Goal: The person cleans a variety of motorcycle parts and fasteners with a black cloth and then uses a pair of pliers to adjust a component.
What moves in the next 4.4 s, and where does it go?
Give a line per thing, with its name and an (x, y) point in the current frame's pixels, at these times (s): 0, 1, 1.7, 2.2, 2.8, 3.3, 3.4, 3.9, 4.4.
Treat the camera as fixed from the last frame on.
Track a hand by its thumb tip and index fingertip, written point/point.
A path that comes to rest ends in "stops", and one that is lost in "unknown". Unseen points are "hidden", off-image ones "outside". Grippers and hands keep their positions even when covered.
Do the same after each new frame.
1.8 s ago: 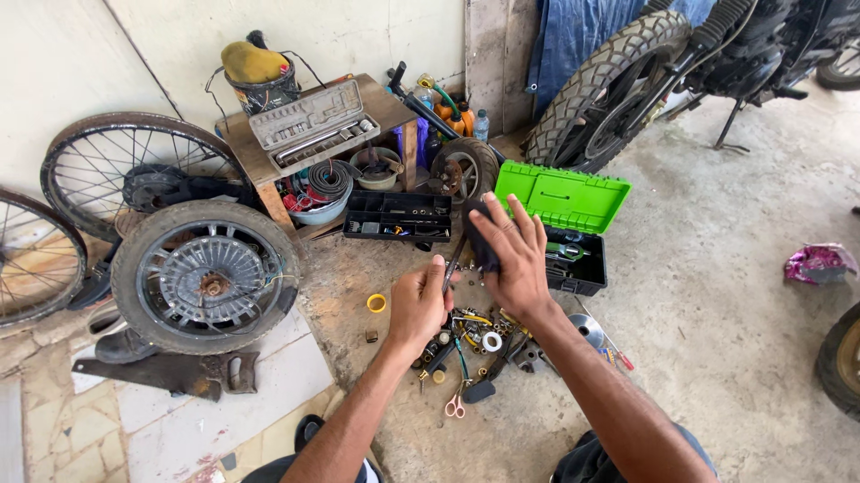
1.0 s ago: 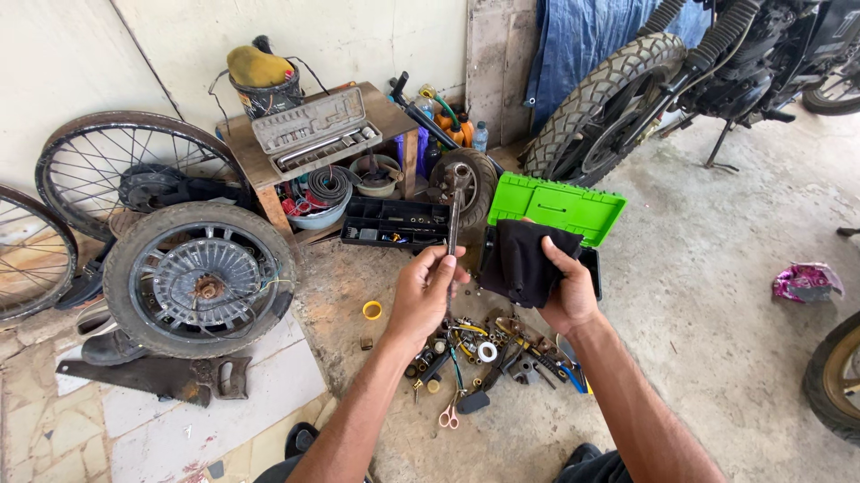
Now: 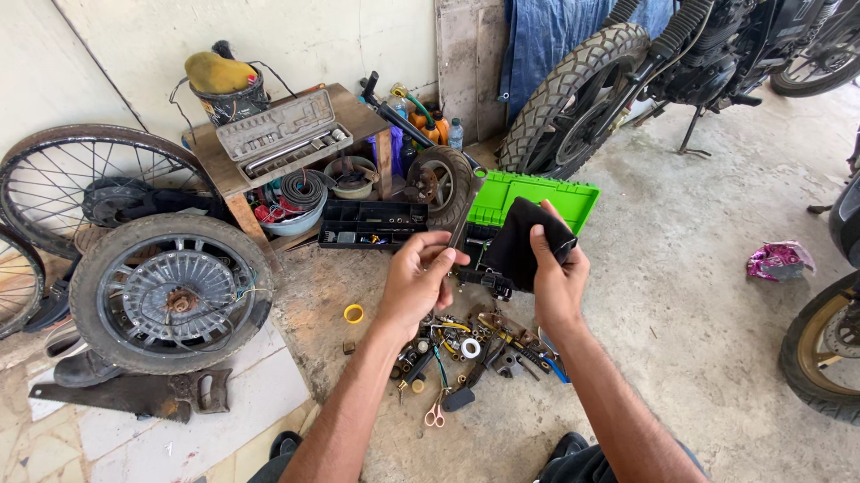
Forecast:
metal ring wrench: (460, 227) (447, 263) (447, 237) (452, 271) (462, 268) (452, 256) (447, 256) (469, 263) (447, 268)
black cloth: (521, 243) (477, 247) (509, 225) (470, 244) (473, 280) (531, 245) (530, 250) (501, 271) (502, 270)
left hand: (449, 251)/(445, 236) (444, 273)/(439, 268) (439, 274)/(442, 265) (444, 274)/(461, 256) (440, 291)/(443, 300) (433, 289)/(445, 290) (429, 285)/(441, 286) (442, 294)/(443, 278) (419, 299)/(420, 274)
right hand: (536, 228)/(539, 206) (489, 266)/(471, 228) (509, 232)/(524, 192) (480, 276)/(471, 217) (470, 313)/(453, 276) (555, 232)/(545, 219) (552, 233)/(534, 222) (501, 251)/(504, 232) (506, 257)/(520, 243)

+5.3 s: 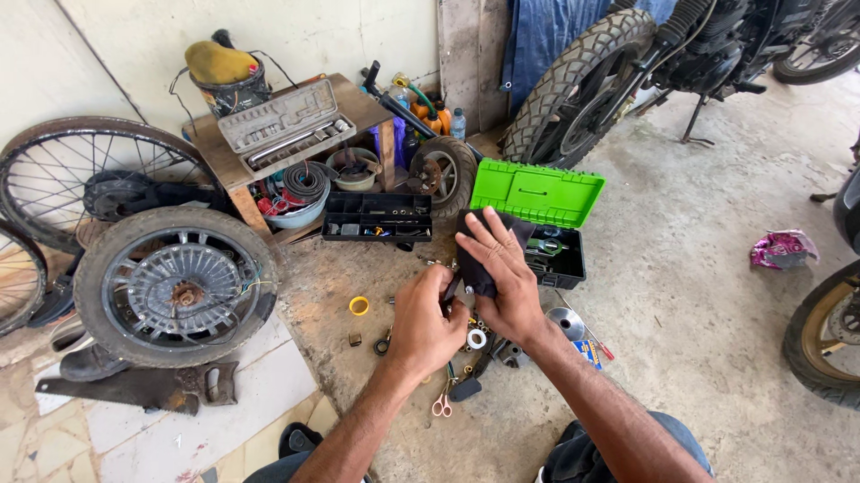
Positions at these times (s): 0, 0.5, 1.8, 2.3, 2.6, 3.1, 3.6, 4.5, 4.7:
metal ring wrench: (451, 287) (434, 298) (406, 244) (415, 263) (420, 266) (455, 268) (505, 264) (517, 271) (518, 270)
black cloth: (484, 250) (473, 267) (478, 282) (455, 335) (457, 347) (461, 327) stops
left hand: (459, 301)/(449, 284) (440, 308)/(437, 294) (400, 260)/(396, 263) (411, 276)/(407, 279) (415, 280)/(414, 281) (446, 275)/(444, 275) (489, 266)/(487, 266) (494, 270)/(493, 269) (496, 271)/(492, 268)
right hand: (492, 285)/(464, 235) (472, 301)/(444, 268) (481, 271)/(483, 270) (459, 328)/(463, 323) (467, 345)/(471, 335) (491, 275)/(495, 265) (528, 269)/(527, 268) (541, 275)/(542, 272) (543, 273)/(544, 270)

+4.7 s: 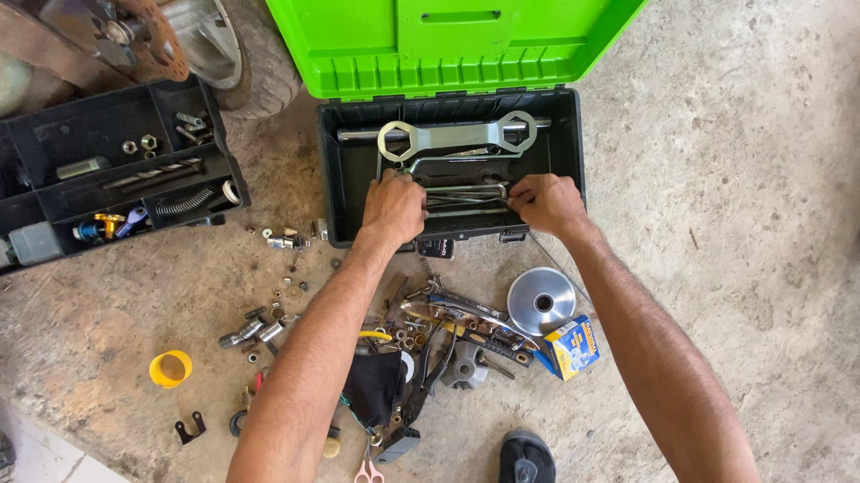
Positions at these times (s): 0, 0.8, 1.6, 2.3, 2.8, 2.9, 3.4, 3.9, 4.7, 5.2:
metal ring wrench: (465, 211) (432, 228) (432, 228) (432, 228) hidden hidden hidden hidden hidden hidden
green and black toothbrush: (348, 404) (348, 404) (348, 404) (348, 404) (348, 404) (348, 404) (356, 399) outside hidden hidden
spark plug: hidden hidden hidden hidden (290, 304) (273, 308) (180, 371) outside hidden hidden
left hand: (423, 216)/(417, 209) (391, 210)/(383, 209) (336, 304)/(332, 298) (334, 311)/(339, 303) (289, 317)/(292, 297) (268, 324)/(272, 301) (187, 375)/(166, 361) outside unknown
right hand: (513, 205)/(514, 194) (470, 212)/(468, 203) (418, 313)/(415, 302) (400, 330)/(394, 325) (331, 377)/(339, 357) (328, 372)/(343, 357) (343, 364)/(353, 344) (299, 467)/(304, 451) unknown

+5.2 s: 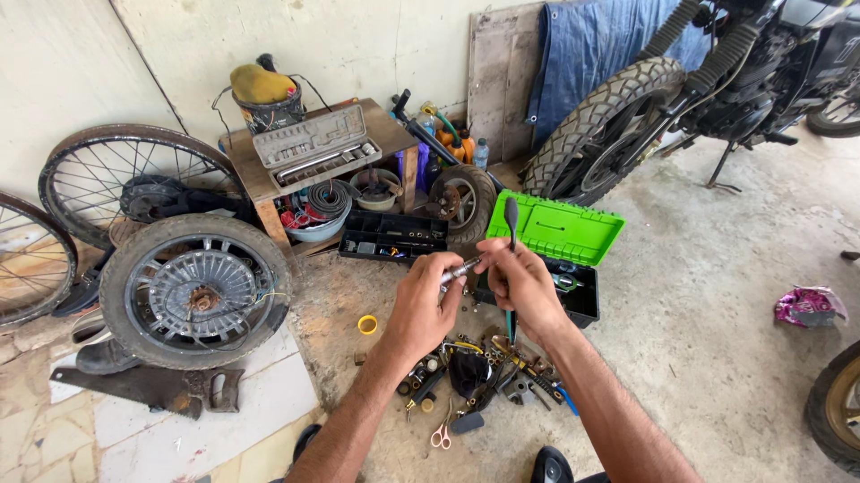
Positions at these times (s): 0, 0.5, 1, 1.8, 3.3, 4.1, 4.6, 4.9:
green and black toothbrush: (511, 271) (500, 274) (520, 279) (507, 267) (491, 270) (500, 265) (522, 247) (537, 250)
spark plug: (460, 270) (451, 254) (438, 241) (442, 241) (445, 246) (444, 251) (462, 259) (478, 262)
left hand: (463, 282)/(458, 262) (450, 262)/(444, 243) (434, 249)/(438, 243) (442, 252)/(451, 256) (431, 248)/(453, 260) (438, 253)/(449, 258) (473, 263)/(469, 251) (488, 270)/(480, 252)
right hand: (491, 249)/(478, 258) (493, 264)/(474, 273) (505, 275)/(499, 279) (491, 263)/(487, 263) (477, 272)/(477, 267) (486, 262)/(483, 260) (506, 250)/(490, 255) (502, 255)/(491, 257)

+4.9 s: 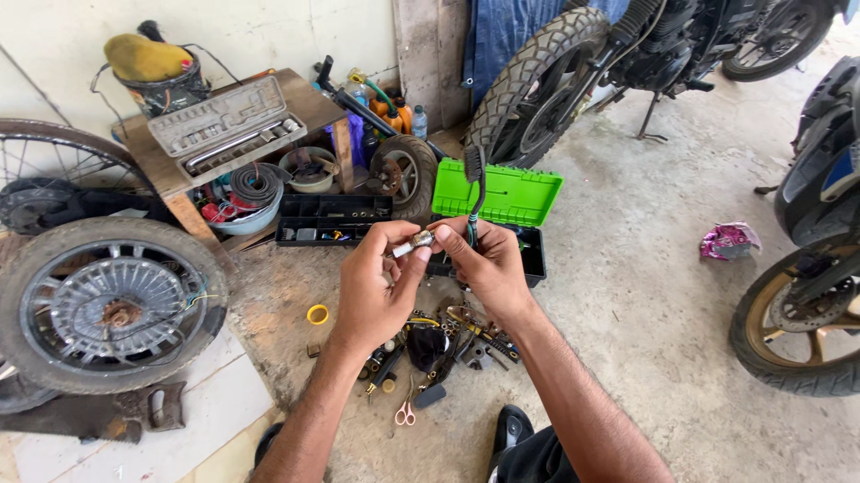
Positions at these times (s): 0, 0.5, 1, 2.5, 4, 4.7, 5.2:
green and black toothbrush: (473, 225) (476, 234) (474, 242) (453, 249) (475, 252) (468, 314) (462, 329)
spark plug: (417, 241) (424, 245) (428, 250) (386, 236) (408, 253) (395, 285) (379, 300)
left hand: (427, 250)/(417, 231) (423, 253)/(417, 232) (424, 256)/(416, 245) (395, 241)/(388, 224) (415, 255)/(417, 237) (402, 287)/(399, 281) (382, 303)/(379, 297)
right hand: (443, 231)/(432, 234) (440, 253)/(433, 241) (442, 258)/(438, 245) (457, 239)/(443, 253) (479, 242)/(463, 240) (470, 320)/(472, 311) (459, 336)/(463, 328)

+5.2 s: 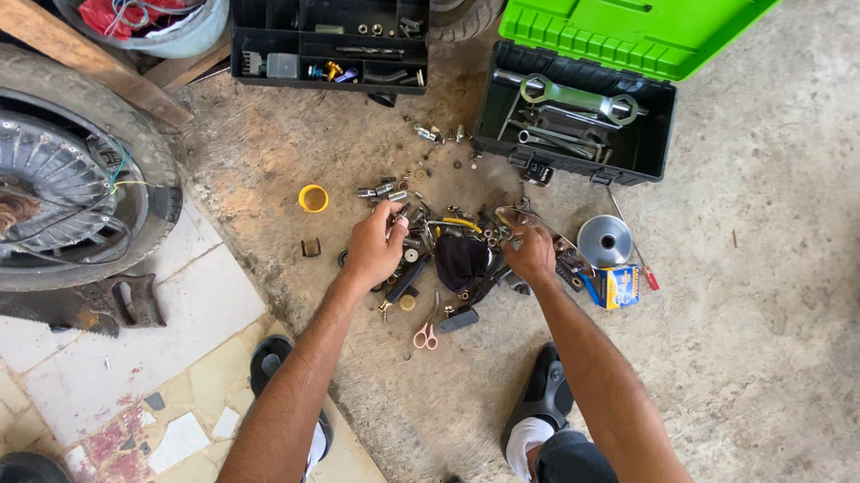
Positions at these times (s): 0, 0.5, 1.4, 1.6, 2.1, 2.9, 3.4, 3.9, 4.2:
black cloth: (460, 260) (452, 268) (511, 245) (581, 368) outside hidden hidden hidden hidden
green and black toothbrush: (513, 241) (513, 285) outside stops
spark plug: (399, 216) (385, 214) (408, 264) (475, 398) outside outside outside outside hidden
left hand: (404, 222)/(400, 210) (392, 221)/(387, 208) (429, 284)/(423, 246) (489, 432)/(479, 366) outside outside outside unknown
right hand: (506, 249)/(514, 236) (461, 276)/(472, 249) (517, 203)/(523, 175) (583, 268)/(551, 224) outside/(551, 382) unknown

